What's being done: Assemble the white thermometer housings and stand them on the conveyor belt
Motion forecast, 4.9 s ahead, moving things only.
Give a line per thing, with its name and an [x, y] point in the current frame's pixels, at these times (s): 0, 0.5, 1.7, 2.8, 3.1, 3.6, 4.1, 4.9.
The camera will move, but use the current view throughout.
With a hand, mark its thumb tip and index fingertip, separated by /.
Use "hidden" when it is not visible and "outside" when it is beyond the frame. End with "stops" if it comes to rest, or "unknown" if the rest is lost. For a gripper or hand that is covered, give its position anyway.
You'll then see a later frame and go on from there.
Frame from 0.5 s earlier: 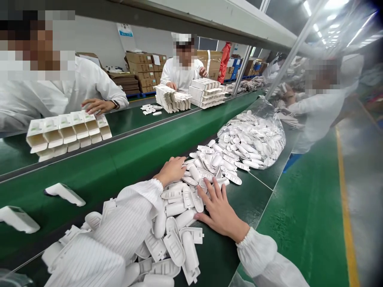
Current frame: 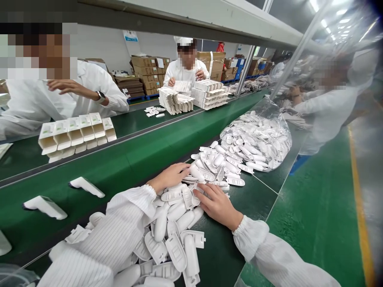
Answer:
white plastic cover: hidden hidden hidden [149, 186] [131, 180] [143, 169] [154, 159] hidden
left hand: [191, 169]/[194, 167] [184, 175]/[187, 176] [140, 196]/[139, 187] [147, 191]/[150, 190] [130, 184]/[135, 192] [143, 174]/[146, 175] [151, 204]/[161, 201] [136, 183]/[140, 187]
right hand: [203, 198]/[194, 193] [193, 170]/[182, 170] [222, 204]/[217, 195] [156, 163]/[152, 161] [163, 160]/[154, 155] [143, 165]/[143, 160] [156, 162]/[151, 157] [135, 169]/[134, 162]

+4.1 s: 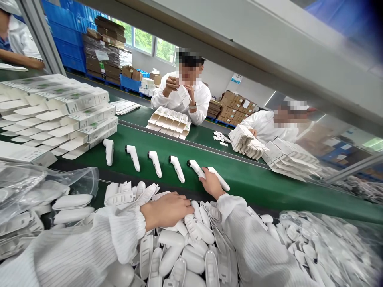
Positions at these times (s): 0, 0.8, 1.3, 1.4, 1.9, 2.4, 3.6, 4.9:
white plastic cover: hidden [191, 175] [198, 171] hidden hidden hidden hidden hidden
white plastic cover: hidden hidden [175, 201] [179, 194] [180, 181] [201, 181] hidden hidden
white plastic cover: hidden hidden hidden hidden [170, 190] [174, 193] [200, 179] hidden
white plastic cover: hidden hidden hidden hidden hidden hidden [165, 197] [204, 185]
left hand: [179, 213]/[187, 219] [187, 187]/[185, 192] [173, 203]/[178, 206] [178, 196]/[180, 197] [184, 174]/[180, 178] [177, 191]/[180, 179] [151, 197]/[160, 192] [159, 189]/[155, 186]
right hand: [201, 178]/[200, 171] [193, 175]/[193, 167] [200, 176]/[200, 168] [207, 174]/[207, 168] [223, 178]/[224, 172] [200, 181]/[198, 176] [203, 182]/[200, 173] [203, 187]/[201, 184]

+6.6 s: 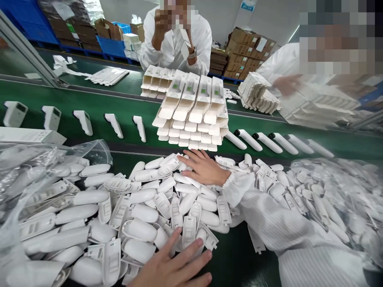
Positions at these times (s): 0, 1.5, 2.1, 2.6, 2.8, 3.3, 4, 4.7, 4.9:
white plastic cover: hidden hidden [203, 158] [212, 165] [215, 155] [186, 160] [214, 139] hidden hidden
handful of white plastic covers: hidden hidden hidden [204, 178] [206, 177] [183, 165] [187, 160] [187, 169] [189, 163]
left hand: outside/[211, 278] [196, 220]/[216, 221] [193, 151]/[199, 149] [205, 162]/[207, 159] [206, 161]/[205, 160] [197, 159]/[192, 158] [193, 152]/[186, 155] [191, 161]/[190, 159] [192, 160]/[191, 157]
right hand: [184, 174]/[179, 157] [217, 162]/[210, 151] [203, 165]/[196, 150] [209, 168]/[203, 160] [215, 160]/[216, 150] [202, 171]/[188, 158] [219, 144]/[215, 134] [208, 138]/[207, 135] [211, 140]/[208, 136]

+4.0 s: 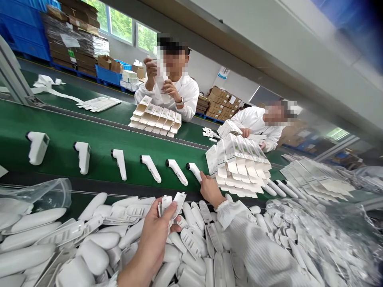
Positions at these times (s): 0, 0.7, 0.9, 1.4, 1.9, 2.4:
handful of white plastic covers: [172, 207] [171, 217] [174, 210] [173, 205] [172, 211] [176, 199]
left hand: [180, 198]/[172, 199] [176, 207]/[175, 205] [178, 206]/[177, 202] [175, 199]/[171, 208] [171, 200]/[168, 196] [176, 200]/[169, 201]
right hand: [204, 182]/[201, 172] [194, 179]/[194, 175] [197, 178]/[194, 174] [188, 187]/[184, 175] [191, 181]/[189, 171] [187, 180]/[187, 173]

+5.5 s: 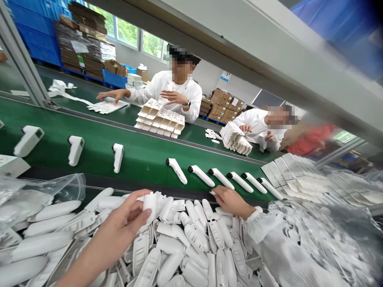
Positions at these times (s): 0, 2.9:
left hand: [152, 205]/[150, 193] outside
right hand: [216, 195]/[211, 194] [176, 175]/[176, 170]

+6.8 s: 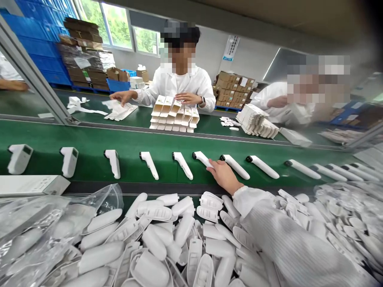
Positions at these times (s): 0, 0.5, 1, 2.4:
white plastic cover: [212, 199] [209, 203] [205, 167] hidden
right hand: [210, 167]/[209, 159] [208, 201]/[199, 193] [206, 173]/[204, 163] [206, 169]/[202, 165]

